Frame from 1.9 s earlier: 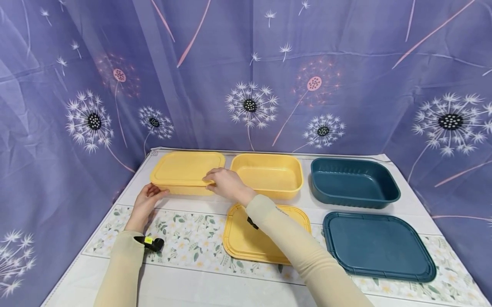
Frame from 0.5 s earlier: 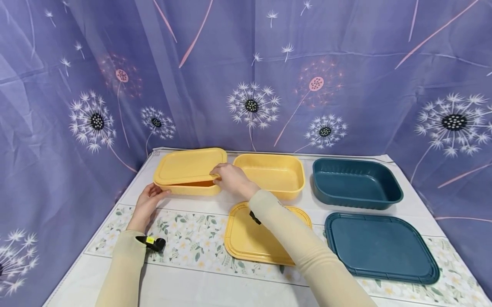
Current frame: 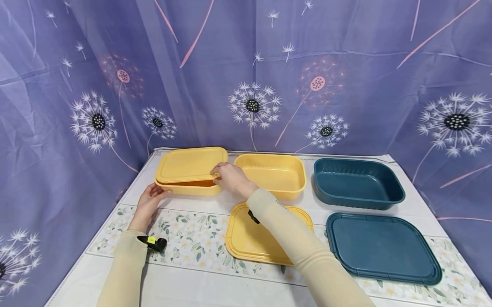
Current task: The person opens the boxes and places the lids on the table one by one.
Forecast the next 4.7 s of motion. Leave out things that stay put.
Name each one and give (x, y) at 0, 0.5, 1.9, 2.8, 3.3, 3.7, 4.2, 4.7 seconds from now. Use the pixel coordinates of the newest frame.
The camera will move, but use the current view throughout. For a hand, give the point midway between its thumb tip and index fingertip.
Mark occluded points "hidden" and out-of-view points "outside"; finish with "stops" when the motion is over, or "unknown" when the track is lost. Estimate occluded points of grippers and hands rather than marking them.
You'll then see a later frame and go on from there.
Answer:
left hand: (167, 186) (167, 186) (145, 158) (179, 170) (180, 171) (180, 170) (179, 166) (177, 164)
right hand: (214, 177) (214, 175) (214, 164) (215, 168) (217, 172) (217, 171) (216, 167) (217, 164)

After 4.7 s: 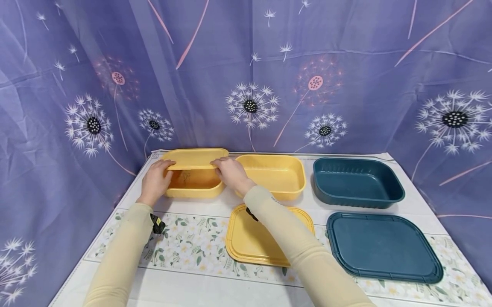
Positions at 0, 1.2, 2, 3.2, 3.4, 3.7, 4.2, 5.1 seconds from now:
yellow plastic lid: (194, 159) (188, 139) (175, 128) (159, 138) (159, 142) (161, 154) (164, 172) (169, 206)
left hand: (175, 166) (166, 143) (152, 123) (125, 116) (126, 119) (130, 129) (137, 146) (150, 179)
right hand: (215, 166) (213, 143) (209, 129) (207, 127) (206, 129) (204, 137) (202, 153) (202, 184)

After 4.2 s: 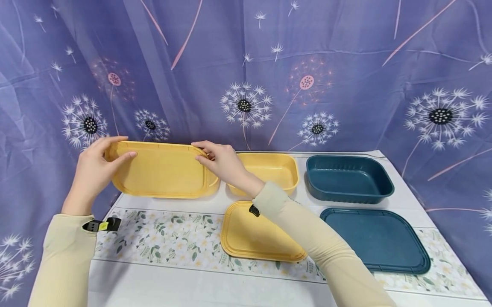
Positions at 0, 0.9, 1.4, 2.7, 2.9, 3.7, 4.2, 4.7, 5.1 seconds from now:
yellow plastic lid: (159, 170) (164, 203) (165, 211) (169, 216) (170, 217) (171, 215) (171, 217) (172, 220) (172, 221)
left hand: (133, 145) (146, 177) (148, 184) (158, 189) (159, 190) (163, 189) (163, 192) (165, 196) (166, 197)
right hand: (196, 151) (197, 181) (197, 189) (201, 192) (202, 194) (203, 193) (203, 196) (205, 199) (208, 204)

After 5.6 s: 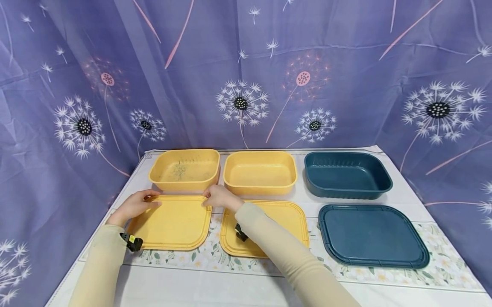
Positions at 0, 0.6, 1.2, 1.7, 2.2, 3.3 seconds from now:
left hand: (164, 199) (164, 200) (164, 200) (169, 198) (193, 194) (223, 194)
right hand: (206, 204) (205, 203) (205, 203) (206, 203) (223, 211) (291, 197)

